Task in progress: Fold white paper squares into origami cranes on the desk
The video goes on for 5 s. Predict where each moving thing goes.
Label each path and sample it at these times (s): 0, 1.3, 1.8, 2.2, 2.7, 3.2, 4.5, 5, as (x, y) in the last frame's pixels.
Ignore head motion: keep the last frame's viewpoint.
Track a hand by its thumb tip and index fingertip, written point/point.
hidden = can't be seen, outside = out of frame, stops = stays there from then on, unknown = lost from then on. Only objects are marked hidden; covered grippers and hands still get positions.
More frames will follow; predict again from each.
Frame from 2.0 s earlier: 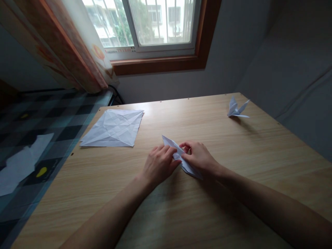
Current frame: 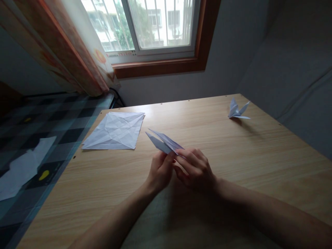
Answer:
white paper folded into a crane: (167, 145) (176, 158) (173, 158) (173, 159) (177, 156) (178, 157) (174, 149) (173, 155)
right hand: (178, 165)/(173, 162) (178, 152)/(181, 154) (174, 166)/(172, 149) (175, 163)/(174, 143) (180, 155)/(176, 149) (185, 154)/(179, 148) (178, 160)/(175, 152) (179, 160)/(174, 157)

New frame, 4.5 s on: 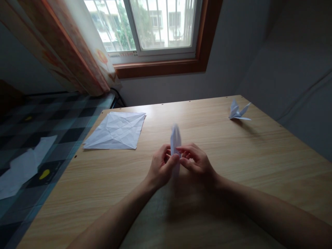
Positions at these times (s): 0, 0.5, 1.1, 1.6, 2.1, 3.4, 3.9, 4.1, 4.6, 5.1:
white paper folded into a crane: (176, 149) (174, 155) (175, 155) (179, 141) (178, 143) (179, 143) (178, 145) (173, 150) (179, 160) (179, 162)
left hand: (178, 154)/(178, 152) (175, 152)/(168, 145) (171, 152)/(175, 150) (178, 155)/(176, 155) (177, 153)/(174, 152) (177, 155)/(171, 150) (177, 155)/(169, 143) (177, 154)/(173, 151) (179, 159)/(177, 158) (183, 161)/(180, 162)
right hand: (180, 160)/(177, 152) (181, 160)/(175, 157) (181, 160)/(176, 151) (182, 155)/(184, 155) (180, 157)/(183, 155) (182, 155)/(187, 148) (183, 156)/(184, 153) (181, 161)/(181, 158) (188, 153)/(188, 145) (186, 156)/(187, 157)

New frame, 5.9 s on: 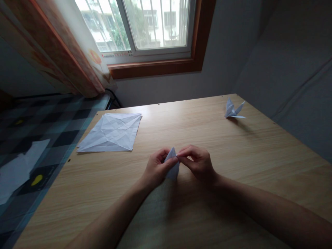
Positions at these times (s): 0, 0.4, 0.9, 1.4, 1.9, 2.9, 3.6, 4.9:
white paper folded into a crane: (173, 164) (170, 166) (172, 162) (177, 158) (173, 154) (178, 142) (180, 139) (176, 141)
left hand: (179, 159)/(175, 160) (177, 160)/(174, 161) (174, 153)/(177, 150) (172, 157)/(167, 158) (182, 170)/(174, 169) (159, 147)/(161, 154) (156, 144)/(157, 149) (161, 145)/(159, 140)
right hand: (178, 158)/(179, 159) (179, 158)/(179, 157) (176, 157)/(178, 157) (180, 153)/(184, 158) (179, 169)/(181, 165) (196, 135)/(197, 140) (201, 130)/(204, 133) (191, 136)/(194, 132)

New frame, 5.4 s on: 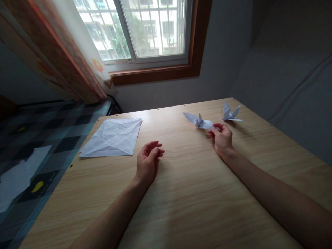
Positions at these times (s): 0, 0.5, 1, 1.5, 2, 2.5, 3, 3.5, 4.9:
white paper folded into a crane: (199, 122) (221, 115) (222, 116) (221, 119) stops
creased white paper square: (114, 138) (114, 138) (114, 138) (114, 138) (113, 137) (114, 136) (116, 134) (184, 149) (183, 154)
white origami crane: (230, 115) (230, 115) (235, 117) (234, 121) stops
left hand: (159, 147)/(158, 143) (161, 149)/(158, 146) (145, 143)/(134, 134) (132, 145)/(122, 140) (134, 146)/(128, 139) (130, 150)/(130, 142) (122, 145)/(121, 143) (170, 168)/(171, 169) (170, 174)/(163, 148)
right hand: (211, 127)/(214, 126) (218, 126)/(223, 121) (221, 127)/(230, 122) (214, 131)/(220, 125) (209, 133)/(214, 128) (208, 133)/(214, 128) (209, 133)/(214, 128) (213, 129)/(215, 127) (202, 131)/(204, 125)

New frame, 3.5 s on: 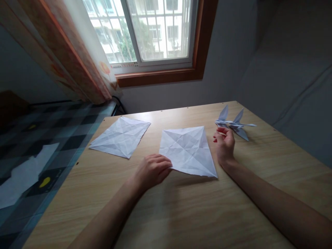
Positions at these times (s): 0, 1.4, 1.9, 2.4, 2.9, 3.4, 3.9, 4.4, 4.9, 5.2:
creased white paper square: (187, 150) (185, 155) (186, 154) (205, 105) (181, 150) (182, 146) (181, 147) (175, 156) (173, 160) (173, 160)
left hand: (172, 169)/(173, 170) (172, 175)/(166, 149) (172, 176)/(168, 150) (164, 159)/(149, 134) (163, 163)/(164, 144) (160, 156)/(162, 159) (161, 155)/(157, 136) (176, 177)/(173, 149) (172, 168)/(174, 151) (171, 168)/(175, 153)
right hand: (216, 132)/(218, 130) (205, 134)/(207, 128) (199, 145)/(197, 143) (212, 128)/(216, 129) (204, 160)/(207, 165) (199, 160)/(195, 152) (196, 148)/(203, 126) (182, 177)/(181, 152) (187, 172)/(182, 170) (189, 169)/(186, 168)

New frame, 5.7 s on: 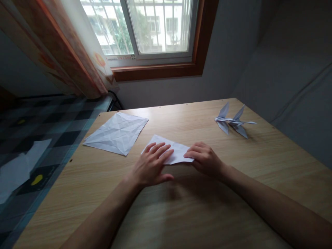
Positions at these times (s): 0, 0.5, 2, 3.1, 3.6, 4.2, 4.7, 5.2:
creased white paper square: (169, 150) (154, 133) (165, 147) (166, 149) (164, 146) stops
left hand: (175, 178)/(174, 152) (155, 143)/(158, 158) (170, 159)/(174, 156) (173, 166)/(169, 163) (165, 157)/(169, 153) (169, 161)/(170, 155) (172, 165)/(167, 159) (169, 161)/(167, 150)
right hand: (188, 157)/(186, 160) (184, 162)/(177, 154) (186, 153)/(182, 150) (187, 161)/(184, 160) (189, 149)/(187, 149) (188, 146)/(188, 146) (184, 156)/(178, 154) (189, 151)/(183, 148)

